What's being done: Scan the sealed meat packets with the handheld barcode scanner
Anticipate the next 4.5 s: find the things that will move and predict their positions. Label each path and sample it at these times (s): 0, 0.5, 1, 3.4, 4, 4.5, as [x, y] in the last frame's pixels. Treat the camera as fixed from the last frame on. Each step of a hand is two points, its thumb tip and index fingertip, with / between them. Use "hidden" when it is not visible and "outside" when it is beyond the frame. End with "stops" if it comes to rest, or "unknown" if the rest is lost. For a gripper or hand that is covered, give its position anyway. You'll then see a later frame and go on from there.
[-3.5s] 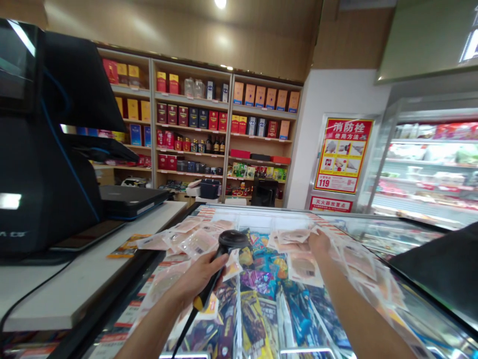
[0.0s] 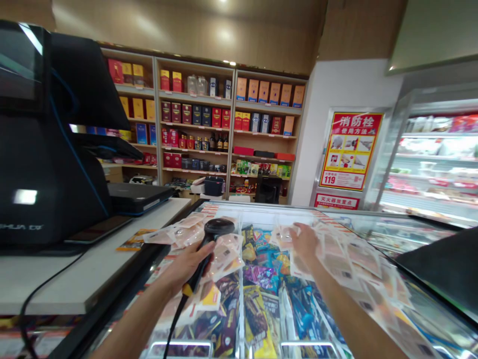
black and yellow handheld barcode scanner: [211, 243] [171, 243] [176, 245] [227, 240] [238, 240] [205, 242]
left hand: [216, 242]/[213, 256] [177, 243]/[179, 254] [182, 244]/[181, 257] [231, 240]/[228, 254] [242, 239]/[239, 252] [211, 241]/[209, 253]
right hand: [292, 232]/[294, 227] [183, 320]/[177, 288] [229, 255]/[226, 250] unknown

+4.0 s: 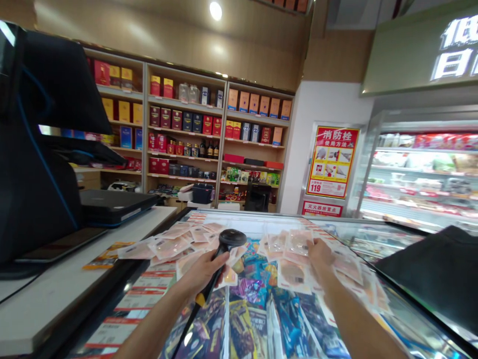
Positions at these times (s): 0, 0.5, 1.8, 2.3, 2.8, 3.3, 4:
black and yellow handheld barcode scanner: [223, 253] [188, 257] [210, 259] [212, 256] [225, 253] [222, 250] [170, 261]
sealed meat packet: hidden hidden [248, 245] [251, 243] [286, 245] [321, 247] hidden
left hand: [228, 252]/[224, 267] [195, 255]/[192, 269] [215, 258]/[211, 273] [217, 257]/[213, 271] [230, 254]/[229, 267] [227, 250]/[225, 266] [175, 261]/[174, 276]
right hand: [310, 242]/[313, 243] [252, 244]/[255, 244] [254, 247]/[257, 249] [259, 244]/[261, 246] unknown

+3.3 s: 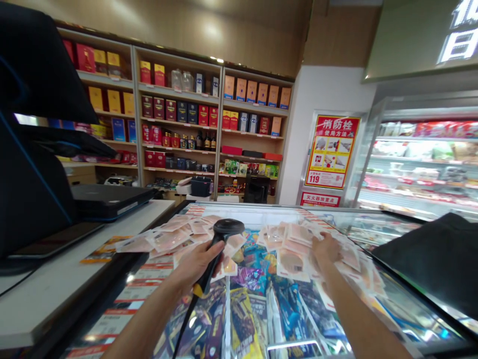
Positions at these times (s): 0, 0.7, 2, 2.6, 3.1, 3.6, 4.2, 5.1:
black and yellow handheld barcode scanner: [220, 242] [166, 254] [214, 249] [219, 248] [198, 248] [170, 258] [185, 255] [205, 252]
sealed meat packet: hidden [222, 249] [261, 237] [302, 231] [296, 233] hidden hidden hidden
sealed meat packet: hidden hidden hidden hidden [229, 242] [221, 245] [241, 232] [255, 228]
left hand: [225, 242]/[223, 257] [172, 254]/[171, 268] [216, 249]/[216, 263] [224, 247]/[221, 263] [204, 247]/[201, 260] [174, 257]/[174, 267] [187, 257]/[188, 267] [209, 253]/[206, 271]
right hand: [315, 236]/[321, 233] [223, 252]/[228, 252] [272, 236]/[272, 239] [314, 230]/[316, 229] [286, 231]/[286, 229] [226, 259]/[230, 259] [254, 233]/[254, 233] [267, 228]/[266, 228]

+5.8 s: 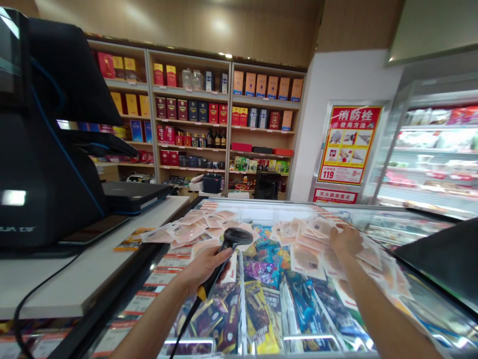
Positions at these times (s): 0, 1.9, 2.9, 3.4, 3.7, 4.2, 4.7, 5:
black and yellow handheld barcode scanner: [228, 248] [273, 241] [274, 238] [260, 235] [246, 239] [203, 248] [174, 253] [174, 252]
sealed meat packet: hidden [312, 227] [312, 227] [307, 227] [333, 223] hidden hidden hidden
left hand: [232, 248]/[231, 263] [278, 240]/[277, 260] [279, 235]/[277, 251] [264, 233]/[263, 252] [251, 236]/[249, 250] [208, 246]/[207, 256] [179, 251]/[178, 265] [178, 251]/[179, 264]
right hand: [331, 227]/[334, 226] [325, 233]/[322, 231] [326, 231]/[323, 229] [322, 229]/[320, 226] [344, 228]/[352, 224] [304, 228]/[307, 221] [207, 261]/[219, 249] [216, 255]/[224, 248]

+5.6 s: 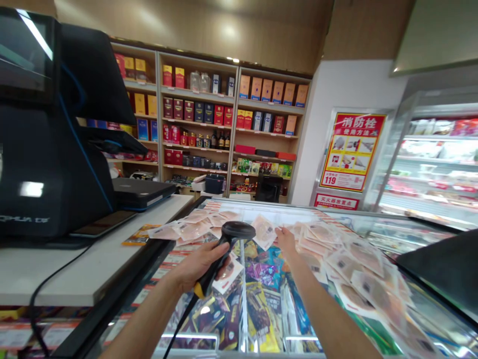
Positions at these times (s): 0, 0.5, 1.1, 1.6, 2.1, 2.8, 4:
black and yellow handheld barcode scanner: [228, 244] [242, 243] [238, 252] [190, 250] [171, 252] [240, 243] [230, 248]
sealed meat packet: [264, 232] [278, 236] [303, 254] [300, 261] [300, 261] hidden hidden
sealed meat packet: hidden hidden hidden [211, 262] [215, 255] [268, 242] [298, 256]
left hand: [229, 244]/[228, 256] [246, 242]/[243, 255] [241, 249]/[238, 265] [196, 249]/[195, 261] [177, 252]/[174, 267] [241, 243]/[241, 254] [235, 248]/[233, 261]
right hand: [275, 229]/[274, 229] [291, 230]/[287, 232] [321, 249]/[319, 242] [241, 252]/[246, 251] [232, 248]/[235, 251] [278, 238]/[278, 241] [309, 250]/[309, 245]

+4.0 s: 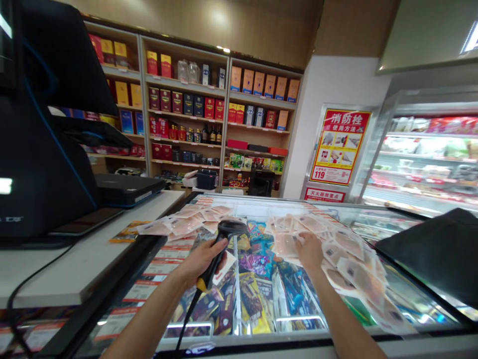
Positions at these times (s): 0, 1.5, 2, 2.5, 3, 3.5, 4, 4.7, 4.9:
black and yellow handheld barcode scanner: [223, 240] [214, 240] [232, 240] [228, 238] [224, 242] [207, 241] [188, 236] [209, 220] [212, 227]
sealed meat packet: [223, 265] [254, 225] [265, 222] [280, 224] [302, 239] stops
sealed meat packet: hidden hidden hidden hidden hidden [233, 220] [225, 219] [235, 216] [257, 209]
left hand: [227, 240]/[226, 253] [216, 240]/[217, 252] [236, 240]/[234, 256] [232, 238]/[229, 251] [231, 242]/[225, 255] [213, 239]/[210, 255] [193, 233]/[194, 247] [210, 218]/[211, 229] [212, 225]/[213, 236]
right hand: [298, 240]/[298, 235] [262, 224]/[264, 228] [272, 221]/[273, 227] [288, 221]/[286, 225] [313, 235]/[312, 234] [295, 228]/[293, 223] [232, 219]/[237, 215] [238, 223]/[237, 222] [262, 220]/[263, 218]

